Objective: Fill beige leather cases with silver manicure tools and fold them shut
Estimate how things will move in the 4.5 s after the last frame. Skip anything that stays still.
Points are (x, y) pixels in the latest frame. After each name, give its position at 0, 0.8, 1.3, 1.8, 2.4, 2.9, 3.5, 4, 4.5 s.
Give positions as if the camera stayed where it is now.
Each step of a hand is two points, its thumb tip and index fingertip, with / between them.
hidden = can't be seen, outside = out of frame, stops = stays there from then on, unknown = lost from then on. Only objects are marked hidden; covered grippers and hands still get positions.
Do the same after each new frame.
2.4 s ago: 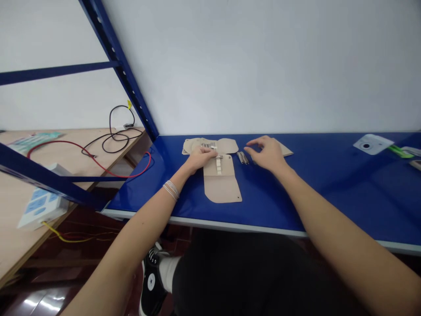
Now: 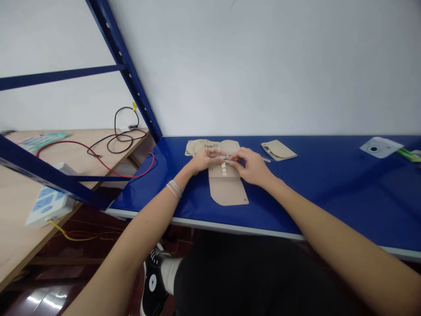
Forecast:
silver nail clipper: hidden hidden hidden hidden (248, 155) (246, 151) (232, 158) (230, 162) (230, 162)
right hand: (232, 163)/(231, 163) (229, 163)/(230, 163) (229, 165)/(228, 166) (235, 162)/(232, 159) (250, 151)/(248, 148) (246, 152)/(245, 150) (231, 156)/(237, 154) (231, 164)/(230, 163) (233, 161)/(231, 161)

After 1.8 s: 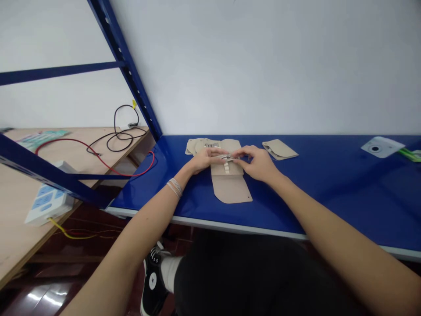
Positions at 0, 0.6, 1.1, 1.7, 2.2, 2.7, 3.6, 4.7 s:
silver nail clipper: hidden (249, 154) (247, 150) (234, 157) (232, 161) (233, 160) (232, 161) (229, 162)
right hand: (236, 161)/(233, 158) (251, 150)/(249, 147) (247, 151)/(247, 149) (233, 155)/(238, 153) (232, 163)/(231, 162) (234, 160)/(232, 160) (233, 161)/(233, 162) (233, 163)/(228, 162)

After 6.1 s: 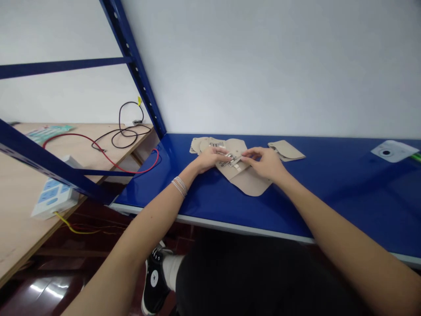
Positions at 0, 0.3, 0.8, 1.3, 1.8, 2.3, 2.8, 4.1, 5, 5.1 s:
beige leather manicure case: (245, 175) (242, 176) (239, 166) (241, 168) (243, 168) (244, 173) (243, 174) (244, 177) (241, 172) (240, 169)
flat silver nail file: (275, 160) (275, 160) (261, 156) (260, 156) (261, 142) (247, 155) (244, 159) (245, 163) (258, 158) (259, 155)
left hand: (233, 161)/(231, 156) (232, 160)/(231, 158) (231, 158)/(228, 148) (232, 164)/(231, 154) (233, 164)/(229, 155) (235, 169)/(232, 156) (235, 168)/(233, 156) (234, 169)/(232, 155) (236, 165)/(230, 150) (236, 164)/(228, 149)
right hand: (242, 158)/(242, 156) (237, 163)/(234, 154) (264, 157)/(264, 155) (256, 155)/(257, 156) (257, 144)/(254, 140) (247, 148)/(251, 146) (246, 149)/(250, 148) (246, 152)/(251, 152) stops

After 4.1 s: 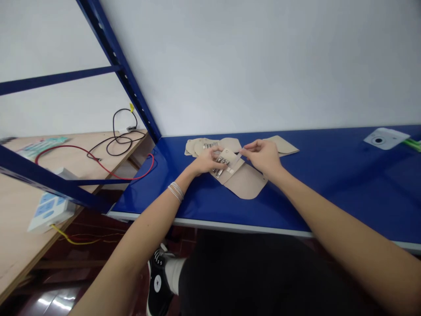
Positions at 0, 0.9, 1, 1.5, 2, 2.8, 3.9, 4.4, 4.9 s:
beige leather manicure case: (239, 176) (235, 171) (235, 167) (240, 169) (241, 170) (236, 165) (238, 170) (237, 171) (236, 166)
flat silver nail file: (236, 162) (244, 157) (245, 154) (248, 154) (241, 161) (227, 166) stops
left hand: (229, 169)/(226, 154) (230, 165)/(223, 150) (230, 163)/(222, 149) (236, 162)/(234, 147) (236, 164)/(234, 146) (228, 161)/(227, 150) (229, 165)/(227, 155) stops
right hand: (239, 150)/(244, 150) (240, 150)/(245, 152) (241, 151)/(246, 152) (238, 152)/(239, 151) (235, 157)/(236, 157) (265, 151)/(261, 150) (237, 153)/(243, 147) (231, 165)/(237, 159) (245, 148)/(249, 148)

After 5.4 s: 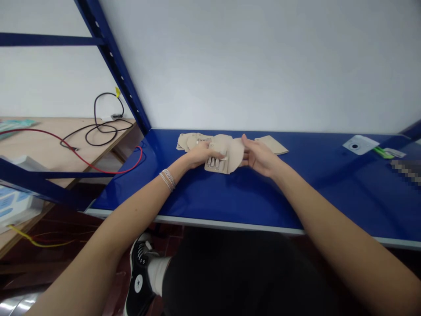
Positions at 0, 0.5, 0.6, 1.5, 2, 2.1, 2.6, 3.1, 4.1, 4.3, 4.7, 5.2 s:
beige leather manicure case: (225, 156) (221, 158) (223, 163) (227, 170) (228, 162) (227, 155) (214, 139) (197, 133) (209, 141) stops
beige leather manicure case: (216, 140) (216, 140) (216, 140) (216, 140) (216, 140) (216, 140) (216, 140) (221, 153) (233, 181) (234, 178) (241, 168) (241, 169)
left hand: (224, 158)/(223, 152) (221, 151)/(221, 151) (223, 155)/(223, 155) (231, 156)/(226, 159) (230, 152)/(229, 158) (225, 149)/(227, 152) (209, 134)/(211, 137) (190, 127)/(192, 129) (208, 144)/(211, 141) (222, 157)/(221, 162) (228, 164)/(226, 155) (228, 169)/(224, 155)
right hand: (239, 136)/(233, 144) (230, 148)/(231, 149) (231, 148)/(233, 149) (230, 155)/(230, 157) (231, 150)/(235, 143) (225, 162)/(230, 140) (227, 156)/(230, 136) (223, 161)/(225, 156) (236, 173)/(223, 158) (237, 167)/(224, 160) (241, 159)/(233, 154) (238, 158)/(235, 156)

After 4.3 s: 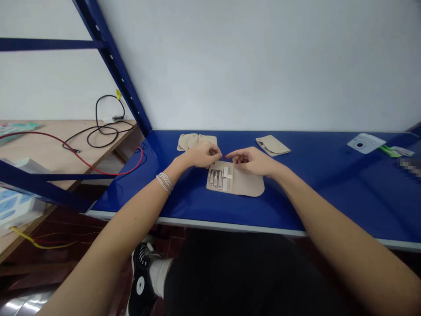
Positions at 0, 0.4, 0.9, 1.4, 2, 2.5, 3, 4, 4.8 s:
beige leather manicure case: (235, 179) (242, 168) (242, 169) (243, 172) (242, 179) (242, 180) (241, 180) (242, 178) (241, 182)
flat silver nail file: (225, 178) (225, 178) (225, 178) (225, 178) (233, 174) (232, 172) (232, 168) (243, 154) (243, 151)
left hand: (223, 158)/(222, 162) (229, 164)/(227, 156) (229, 170)/(225, 156) (237, 173)/(229, 157) (232, 166)/(226, 164) (230, 165)/(224, 162) (229, 161)/(222, 161) (227, 163)/(223, 162) (222, 163)/(222, 164)
right hand: (238, 167)/(225, 160) (242, 159)/(234, 154) (239, 159)/(236, 156) (232, 164)/(232, 156) (233, 164)/(234, 161) (230, 168)/(231, 163) (230, 164)/(233, 158) (240, 152)/(250, 148) (226, 187)/(220, 172)

